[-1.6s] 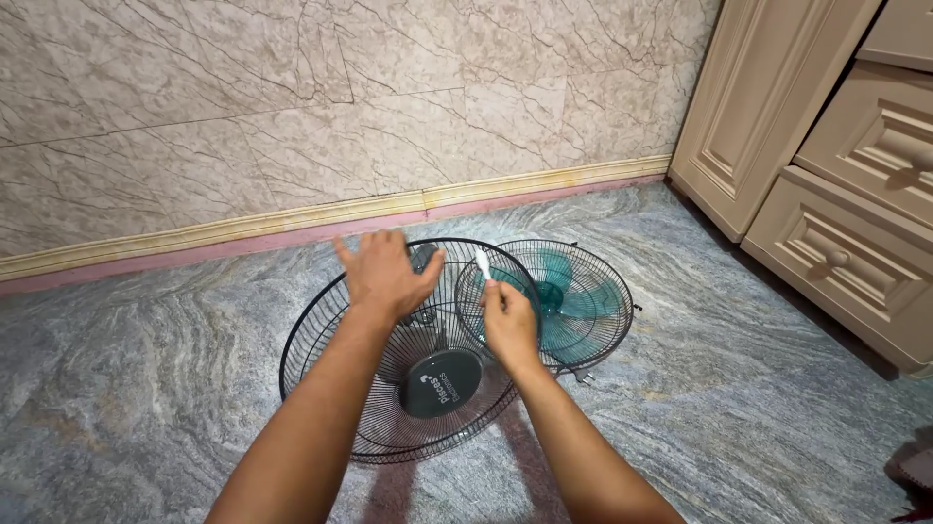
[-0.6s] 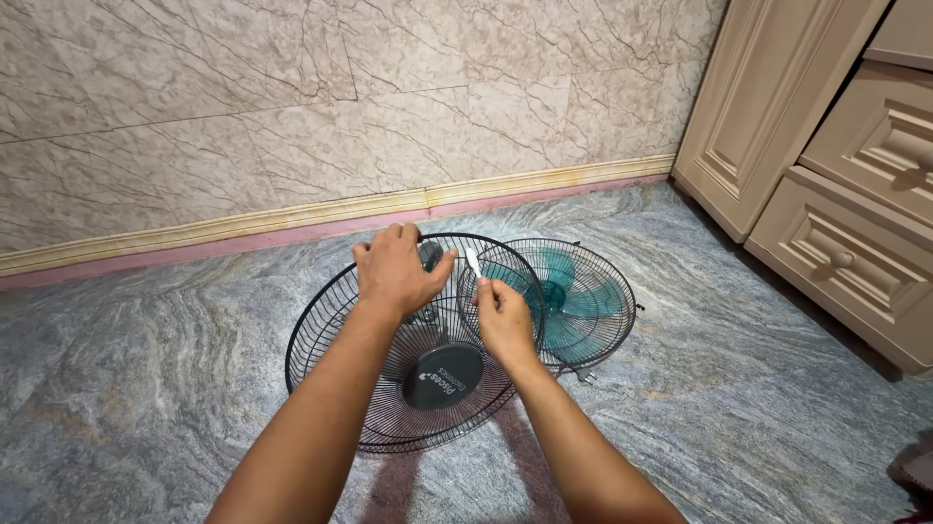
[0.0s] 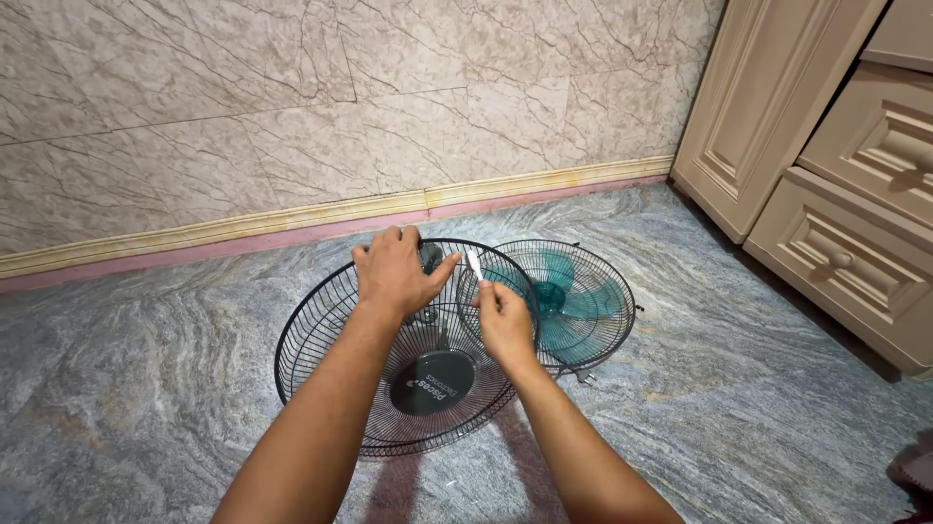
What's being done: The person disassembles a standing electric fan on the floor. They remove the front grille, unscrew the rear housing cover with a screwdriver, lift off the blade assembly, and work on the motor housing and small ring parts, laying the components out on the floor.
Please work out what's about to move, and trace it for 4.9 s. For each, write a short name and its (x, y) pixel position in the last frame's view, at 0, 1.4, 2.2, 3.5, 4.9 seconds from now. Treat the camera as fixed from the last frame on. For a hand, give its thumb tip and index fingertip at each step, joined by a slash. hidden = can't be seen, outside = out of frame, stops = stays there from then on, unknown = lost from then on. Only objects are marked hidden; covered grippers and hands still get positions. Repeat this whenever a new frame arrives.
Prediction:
black wire front fan grille with grey logo badge: (411, 355) (501, 246) (508, 245) (507, 250) (498, 240)
red and white toothbrush: (485, 288) (540, 206) (557, 201) (556, 206) (549, 206)
left hand: (458, 260)/(413, 243) (526, 175)/(488, 168) (512, 161)/(481, 180) (500, 172)/(469, 186) (523, 176)/(483, 181)
right hand: (486, 284)/(479, 305) (540, 205)/(535, 224) (557, 197)/(548, 216) (556, 201)/(548, 220) (550, 201)/(542, 221)

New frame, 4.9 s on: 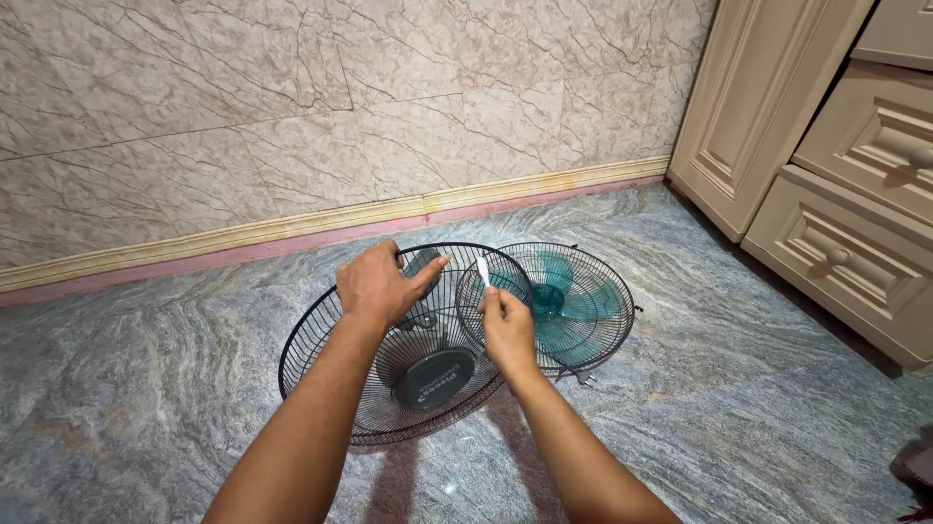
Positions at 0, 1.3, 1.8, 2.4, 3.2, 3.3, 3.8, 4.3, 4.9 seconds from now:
left hand: (447, 263)/(397, 268) (457, 272)/(404, 267) (433, 270)/(384, 270) (443, 275)/(394, 247) (421, 279)/(369, 278) (424, 278)/(374, 278) (438, 266)/(399, 256) (444, 274)/(401, 255) (417, 256)/(378, 253)

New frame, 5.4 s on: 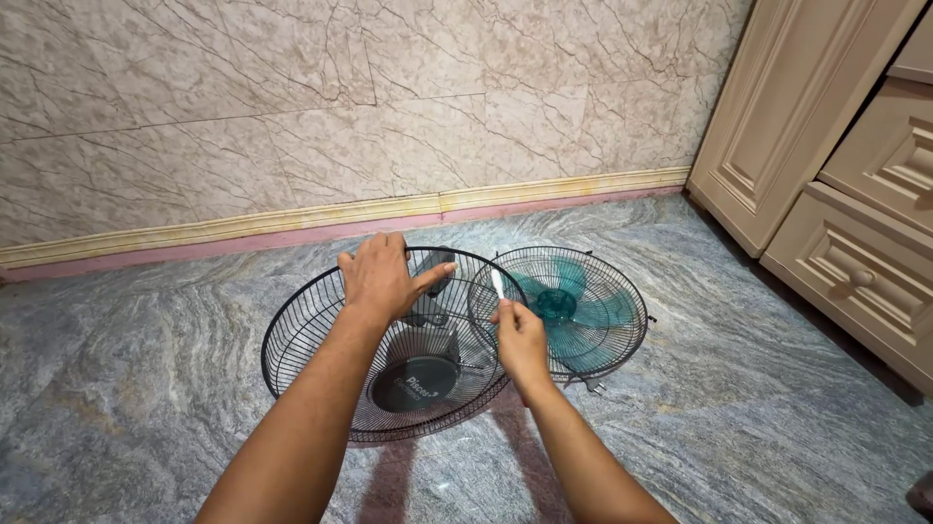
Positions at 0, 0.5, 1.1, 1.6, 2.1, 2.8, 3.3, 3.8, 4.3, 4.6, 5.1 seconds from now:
black wire front fan grille with grey logo badge: (402, 354) (431, 342) (420, 347) (409, 333) (408, 343) (405, 348) (406, 347) (411, 351) (427, 355) (428, 352) (435, 352)
red and white toothbrush: (504, 306) (501, 292) (502, 296) (486, 293) (466, 322) (471, 304) (461, 318) (528, 328) (501, 321) (465, 320) (461, 326)
left hand: (453, 269)/(400, 253) (433, 255)/(388, 271) (442, 254)/(394, 279) (409, 257)/(349, 257) (396, 271)/(345, 268) (399, 291)/(341, 291) (400, 289)/(343, 287) (402, 288)/(349, 292) (415, 284)/(363, 290) (407, 280)/(359, 281) (403, 280)/(358, 285)
right hand: (504, 302)/(494, 323) (503, 290)/(493, 315) (503, 294)/(494, 316) (486, 297)/(481, 296) (463, 310)/(463, 306) (467, 298)/(465, 295) (459, 317)/(456, 313) (525, 305)/(518, 307) (495, 313)/(495, 313) (461, 316)/(464, 316) (456, 324)/(460, 323)

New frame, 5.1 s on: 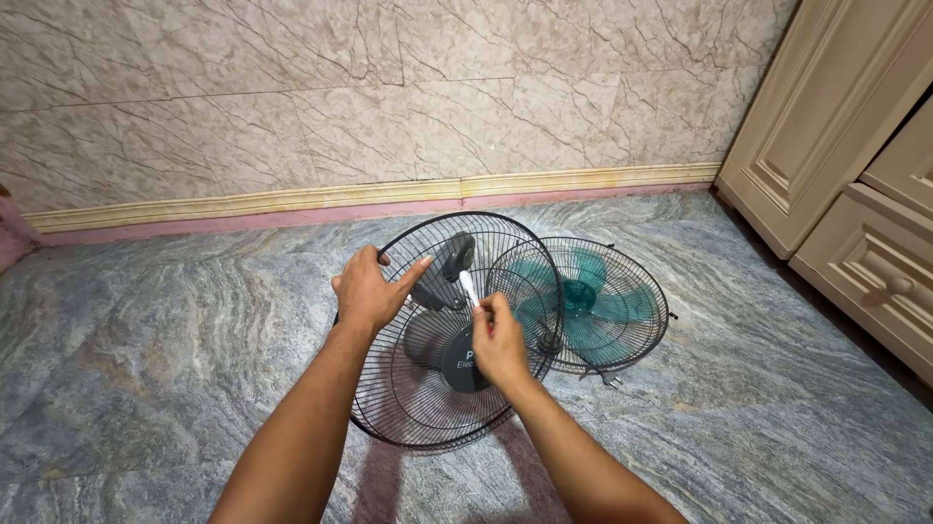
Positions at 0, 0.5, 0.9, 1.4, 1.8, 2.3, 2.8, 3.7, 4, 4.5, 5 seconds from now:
red and white toothbrush: (481, 313) (480, 312) (493, 310) (531, 309) (535, 312) (505, 306) (489, 310) (500, 307) (498, 306) (480, 311) (514, 306)
left hand: (428, 264)/(383, 267) (426, 264)/(384, 277) (419, 265)/(377, 289) (421, 264)/(380, 292) (429, 268)/(386, 286) (455, 260)/(403, 245) (434, 264)/(383, 257) (445, 268)/(397, 267) (440, 270)/(393, 272) (445, 269)/(396, 271) (438, 273)/(390, 274)
right hand: (477, 310)/(481, 310) (476, 309)/(480, 312) (492, 304)/(495, 304) (533, 297)/(544, 284) (541, 288)/(541, 278) (502, 297)/(513, 285) (485, 306)/(492, 303) (496, 301)/(507, 300) (496, 300)/(503, 300) (475, 308)/(483, 306) (512, 295)/(536, 274)

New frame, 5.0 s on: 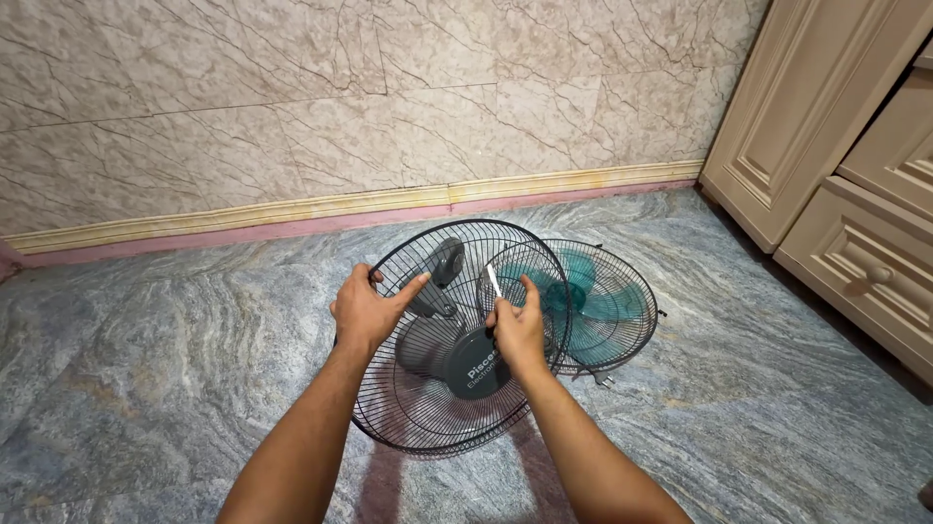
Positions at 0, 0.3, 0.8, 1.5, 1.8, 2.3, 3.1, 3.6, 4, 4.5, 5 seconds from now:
black wire front fan grille with grey logo badge: (462, 341) (465, 339) (435, 350) (422, 349) (454, 335) (463, 337) (466, 338) stops
red and white toothbrush: (504, 310) (520, 312) (483, 317) (487, 316) (486, 314) (489, 312) (517, 327) (532, 329) (530, 331) (511, 309) (516, 303)
left hand: (427, 280)/(379, 283) (435, 276)/(387, 278) (446, 281)/(386, 257) (424, 272)/(363, 253) (427, 274)/(373, 269) (418, 282)/(368, 285) (415, 275)/(376, 286) (288, 259)/(381, 269) (362, 252)/(375, 289) (380, 273)/(369, 311) (389, 275)/(373, 311)
right hand: (502, 299)/(525, 277) (517, 287)/(528, 273) (475, 300)/(482, 283) (483, 308)/(489, 309) (481, 306)/(485, 306) (486, 304)/(491, 304) (536, 278)/(499, 270) (544, 276)/(505, 267) (522, 288)/(506, 297) (503, 300)/(509, 298) (508, 291)/(512, 292)

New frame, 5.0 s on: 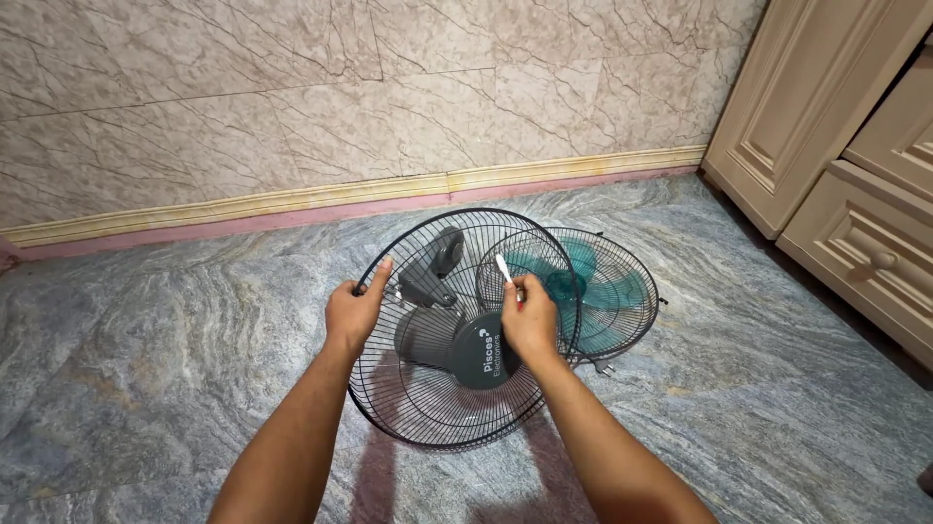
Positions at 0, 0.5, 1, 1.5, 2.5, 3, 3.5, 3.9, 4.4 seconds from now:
black wire front fan grille with grey logo badge: (469, 332) (474, 334) (485, 331) (483, 289) (485, 233) (474, 267) (468, 264) (473, 296) (466, 345)
red and white toothbrush: (516, 293) (498, 298) (518, 303) (581, 301) (646, 226) (618, 256) (602, 267) (597, 300) (578, 329)
left hand: (388, 266)/(373, 302) (429, 287)/(374, 282) (448, 266)/(410, 283) (428, 216)/(396, 251) (407, 216)/(332, 239) (404, 255)/(322, 256) (401, 244)/(328, 252) (413, 278)/(350, 284) (415, 351)/(354, 347)
right hand: (508, 281)/(512, 282) (487, 289)/(493, 290) (512, 302)/(513, 304) (565, 283)/(577, 282) (577, 203)/(620, 188) (553, 239)/(600, 220) (545, 247)/(590, 234) (541, 283)/(586, 265) (534, 334)/(570, 307)

